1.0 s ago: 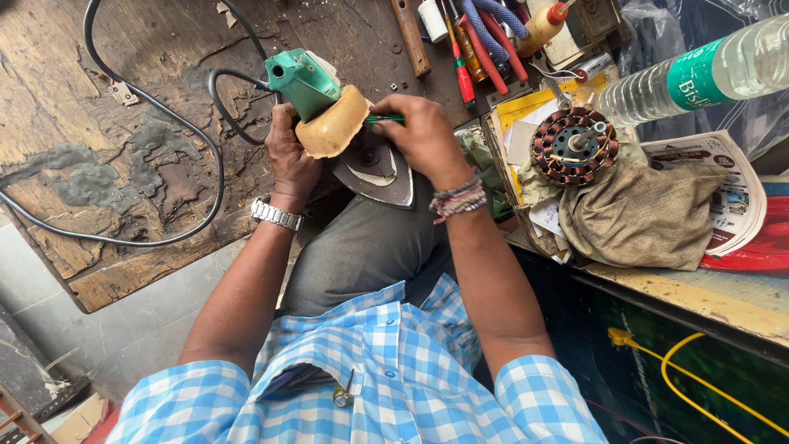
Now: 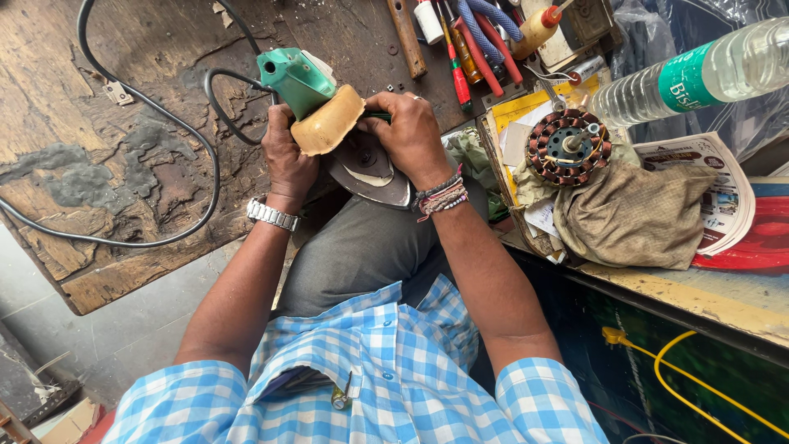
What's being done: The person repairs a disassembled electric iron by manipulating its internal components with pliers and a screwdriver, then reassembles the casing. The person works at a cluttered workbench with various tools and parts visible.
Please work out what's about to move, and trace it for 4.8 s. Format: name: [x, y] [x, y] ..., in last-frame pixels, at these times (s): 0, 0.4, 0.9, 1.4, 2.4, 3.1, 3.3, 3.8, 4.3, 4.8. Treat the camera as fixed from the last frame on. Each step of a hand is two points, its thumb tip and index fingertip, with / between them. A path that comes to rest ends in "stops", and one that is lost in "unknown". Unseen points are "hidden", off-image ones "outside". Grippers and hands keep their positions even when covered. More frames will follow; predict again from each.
right hand: [359, 123]/[363, 105] [369, 121]/[374, 110] [365, 120]/[373, 103] [366, 112]/[371, 98] [369, 119]/[373, 101] [363, 121]/[372, 104] [363, 117]/[373, 103] [367, 116]/[375, 106] stops

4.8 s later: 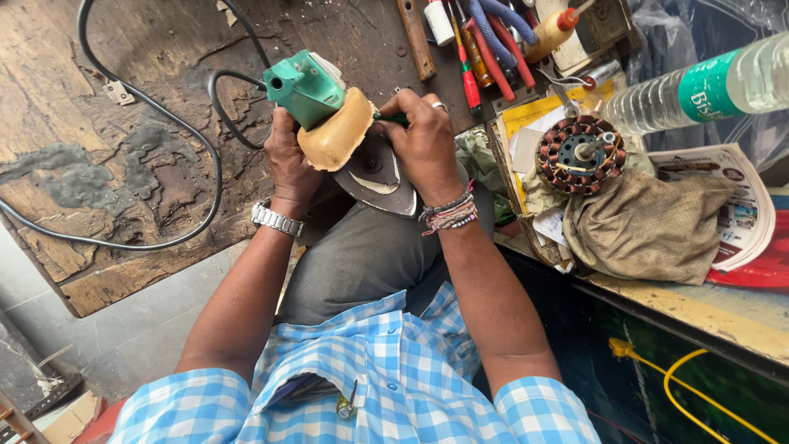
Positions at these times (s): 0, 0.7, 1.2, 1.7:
green-handled blade tool: [390, 118] [433, 102] hidden hidden
right hand: [379, 123]/[387, 111] [436, 109]/[449, 101] [425, 82]/[424, 75] [402, 84]/[405, 87]

